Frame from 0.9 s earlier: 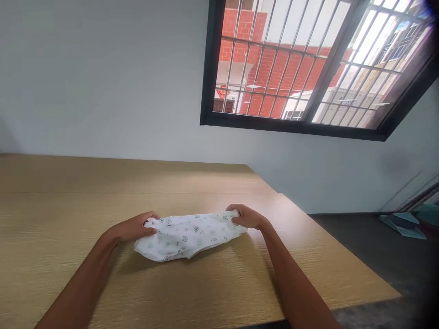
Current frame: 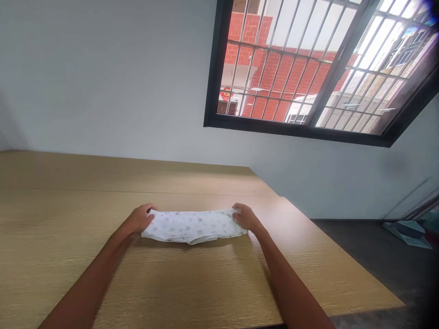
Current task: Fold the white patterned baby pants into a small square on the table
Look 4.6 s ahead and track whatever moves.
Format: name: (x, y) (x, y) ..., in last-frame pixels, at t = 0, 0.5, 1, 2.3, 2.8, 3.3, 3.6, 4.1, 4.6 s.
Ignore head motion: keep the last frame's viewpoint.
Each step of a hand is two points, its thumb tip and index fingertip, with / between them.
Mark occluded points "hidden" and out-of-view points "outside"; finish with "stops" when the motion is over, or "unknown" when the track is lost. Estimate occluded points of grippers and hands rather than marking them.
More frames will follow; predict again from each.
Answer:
white patterned baby pants: (194, 226) (195, 225) (196, 225) (193, 223) (193, 223) (194, 224) (194, 224) (204, 227) (176, 228)
left hand: (154, 215)/(157, 212) (155, 212)/(154, 210) (162, 231)/(158, 203) (195, 230)/(196, 218) (182, 227)/(182, 215) (177, 226)/(176, 213) (194, 237)/(199, 223) (202, 227)/(207, 224) (168, 200)/(172, 203)
right hand: (237, 214)/(233, 213) (238, 214)/(235, 212) (235, 213)/(236, 210) (199, 227)/(203, 211) (218, 217)/(223, 207) (228, 218)/(234, 216) (228, 212)/(233, 213) (234, 200)/(240, 203) (181, 202)/(185, 205)

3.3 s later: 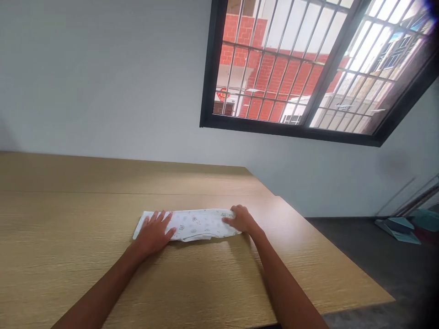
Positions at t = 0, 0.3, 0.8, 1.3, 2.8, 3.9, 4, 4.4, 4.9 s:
white patterned baby pants: (190, 225) (190, 225) (200, 228) (172, 229) (170, 228) (181, 213) (178, 216) (183, 225) (191, 226)
left hand: (173, 227)/(172, 214) (190, 239)/(195, 224) (198, 228)/(204, 225) (163, 202)/(168, 204) (177, 230)/(177, 217) (175, 214)/(176, 216) (174, 210)/(173, 214) (175, 212)/(172, 218) (184, 223)/(189, 214)
right hand: (224, 218)/(230, 216) (224, 212)/(230, 213) (230, 200)/(236, 203) (176, 203)/(180, 206) (185, 226)/(192, 231) (196, 219)/(198, 220) (194, 212)/(200, 217) (195, 210)/(200, 216) (197, 215)/(195, 210)

